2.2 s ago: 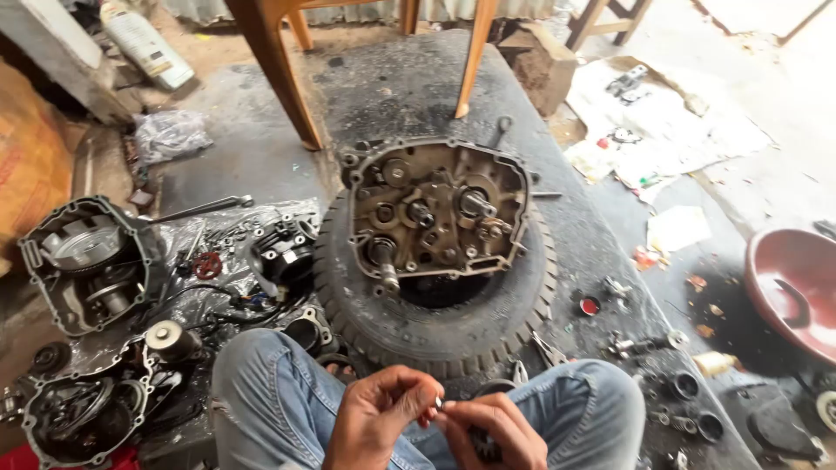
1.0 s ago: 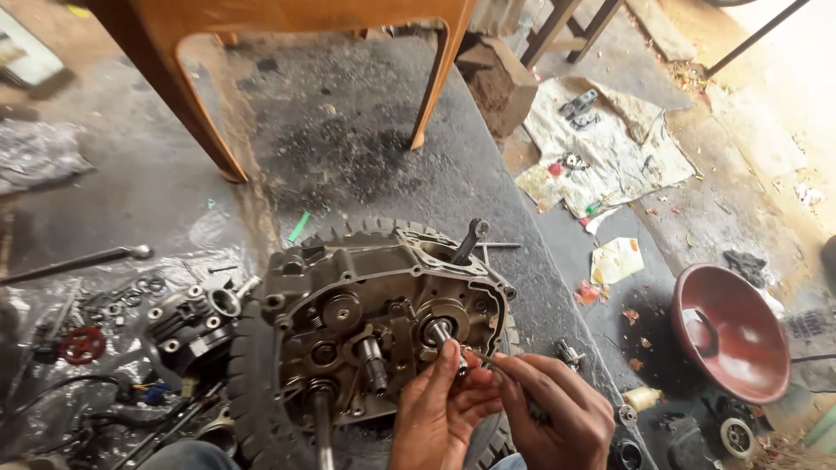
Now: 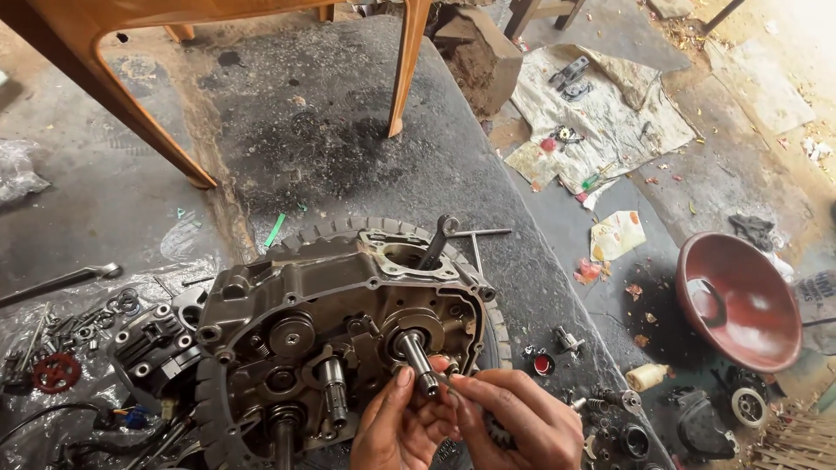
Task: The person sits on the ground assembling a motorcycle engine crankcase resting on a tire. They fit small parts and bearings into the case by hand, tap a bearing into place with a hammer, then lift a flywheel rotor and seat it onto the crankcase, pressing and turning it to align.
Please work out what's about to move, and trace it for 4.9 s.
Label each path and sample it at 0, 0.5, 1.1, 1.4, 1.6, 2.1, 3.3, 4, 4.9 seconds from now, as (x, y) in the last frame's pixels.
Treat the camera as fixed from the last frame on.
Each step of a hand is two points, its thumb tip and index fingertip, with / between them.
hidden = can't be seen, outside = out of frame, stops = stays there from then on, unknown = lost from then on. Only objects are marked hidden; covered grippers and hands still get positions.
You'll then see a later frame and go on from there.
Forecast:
small steel pinion gear: (498, 428) (501, 427) (503, 427) (505, 426) (501, 430) (504, 444) hidden (525, 406) (473, 447)
left hand: (401, 381)/(436, 371) (409, 465)/(410, 414) (435, 440)/(423, 353) (434, 418)/(419, 343) (435, 412)/(421, 335) (417, 408)/(434, 344) (425, 408)/(446, 358) (427, 410)/(444, 364) (448, 380)/(433, 364)
right hand: (462, 393)/(463, 376) (449, 396)/(449, 378) (465, 394)/(456, 372) (524, 441)/(498, 390) (517, 441)/(492, 393) (469, 417)/(470, 405) (461, 404)/(470, 392) (512, 407)/(504, 370) (499, 448)/(473, 404)

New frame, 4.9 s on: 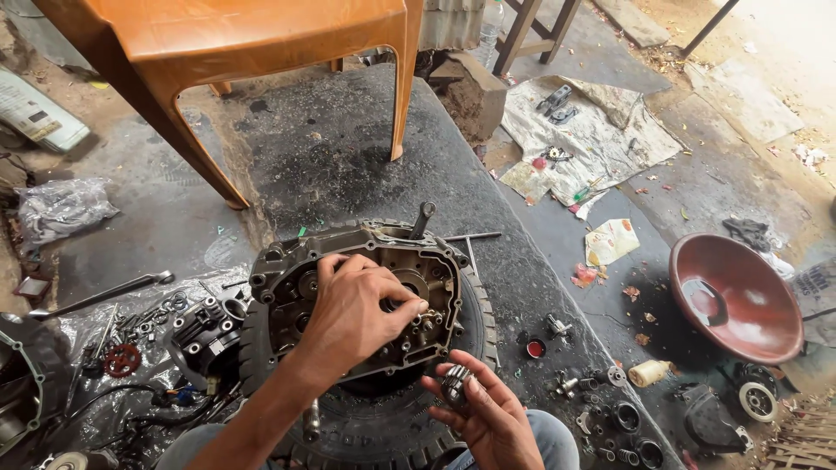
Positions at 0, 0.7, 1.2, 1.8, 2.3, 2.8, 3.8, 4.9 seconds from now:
small steel pinion gear: (455, 384) (458, 379) (466, 396) (432, 335) (419, 316) (421, 321) (418, 316) (418, 315)
left hand: (424, 310)/(414, 303) (426, 307)/(409, 303) (425, 308)/(410, 305) (394, 307)/(417, 299) (394, 305)/(416, 291) (387, 306)/(416, 297) (393, 303)/(416, 292) (395, 300)/(414, 287)
right hand: (475, 380)/(455, 353) (477, 378)/(461, 351) (485, 408)/(472, 359) (427, 360)/(447, 319) (410, 333)/(431, 298) (409, 338)/(428, 302) (409, 334)/(427, 298) (415, 330)/(427, 296)

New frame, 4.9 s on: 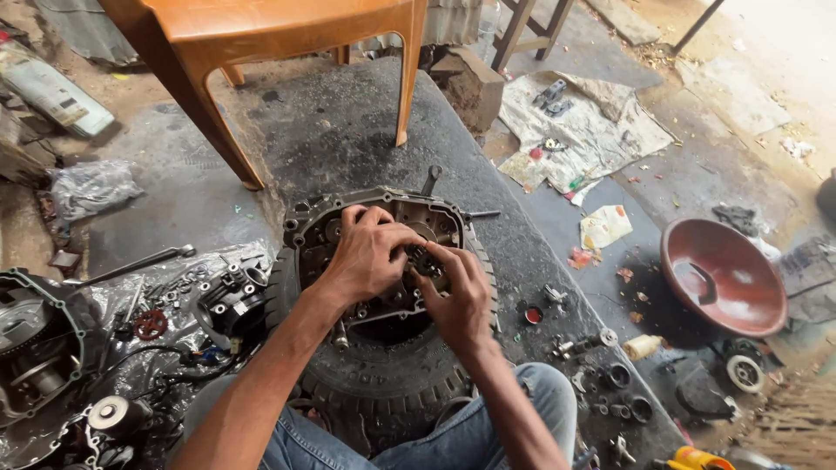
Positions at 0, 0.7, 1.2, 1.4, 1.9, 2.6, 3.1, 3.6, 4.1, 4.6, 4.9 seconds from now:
small steel pinion gear: (423, 262) (417, 259) (415, 256) (419, 258) (421, 259) (424, 260) (464, 261) (429, 263) stops
right hand: (420, 277)/(432, 245) (406, 263)/(443, 256) (405, 265)/(442, 256) (406, 274)/(439, 253) (407, 275)/(434, 250) (403, 263)/(423, 244) (446, 266)/(462, 243) (420, 281)/(437, 248) (414, 281)/(431, 244) stops

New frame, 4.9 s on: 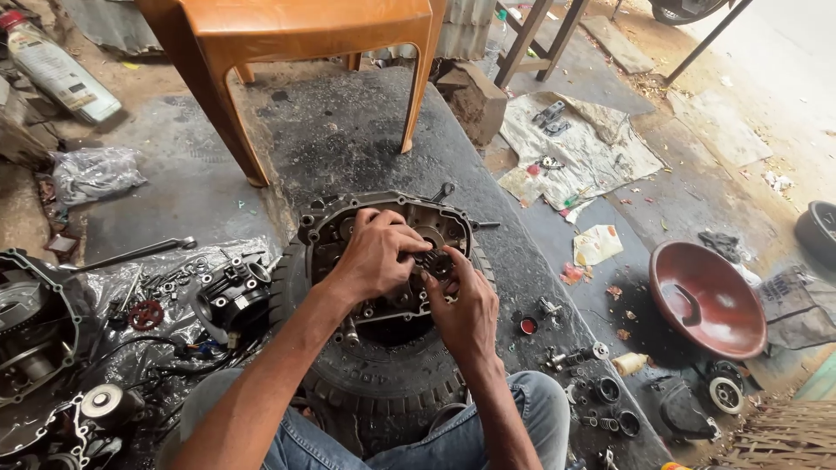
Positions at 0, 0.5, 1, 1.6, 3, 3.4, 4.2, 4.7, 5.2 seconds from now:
left hand: (409, 258)/(429, 248) (410, 259)/(428, 249) (411, 258)/(426, 250) (410, 256)/(427, 248) (411, 256)/(426, 246) (410, 255)/(426, 245) (411, 257)/(423, 246) (411, 240)/(417, 244) (419, 242)/(407, 246)

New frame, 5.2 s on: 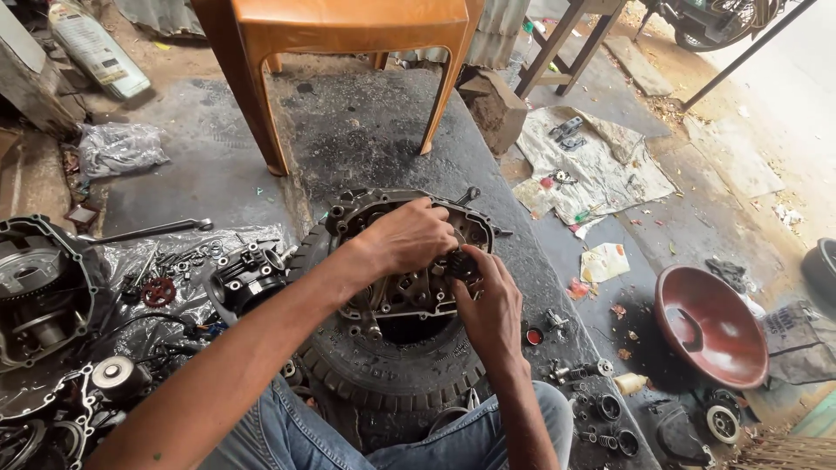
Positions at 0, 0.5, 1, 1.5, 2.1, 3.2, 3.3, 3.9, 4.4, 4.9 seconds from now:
small steel pinion gear: (461, 265) (455, 263) (460, 261) (460, 263) (458, 264) (517, 299) (524, 303) (485, 379) (528, 404) (469, 408)
left hand: (447, 246)/(434, 248) (421, 201)/(424, 200) (405, 171)/(397, 165) (407, 176)/(398, 168) (404, 175)/(396, 171) (396, 164)/(388, 164) (396, 163)/(387, 162) (396, 183)/(405, 191) (507, 407)/(517, 401) (462, 411)/(468, 402)
right hand: (453, 281)/(466, 248) (443, 267)/(469, 250) (440, 260)/(474, 271) (445, 262)/(478, 268) (440, 261)/(473, 266) (465, 310)/(493, 302) (487, 311)/(519, 290) (473, 396)/(482, 360) (527, 424)/(533, 388) (573, 357)/(558, 334)

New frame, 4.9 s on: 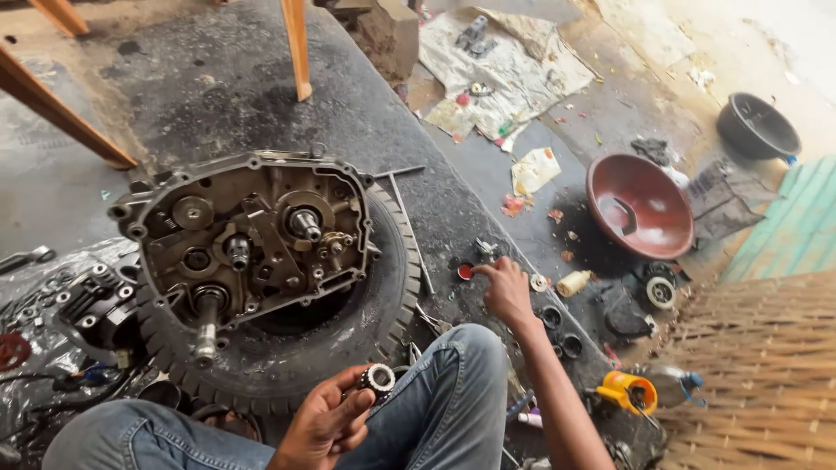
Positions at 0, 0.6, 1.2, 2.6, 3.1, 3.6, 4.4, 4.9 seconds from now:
small steel pinion gear: (378, 381) (355, 378) (380, 347) (340, 334) (330, 327) (341, 339) (325, 260) (312, 245)
left hand: (365, 392)/(381, 372) (349, 384)/(363, 371) (383, 368)/(385, 332) (338, 371)/(347, 305) (302, 351)/(351, 311) (307, 345)/(366, 334) (223, 284)/(238, 284) (282, 226)/(280, 234)
right hand: (495, 285)/(477, 266) (496, 281)/(481, 265) (427, 358)/(399, 345) unknown

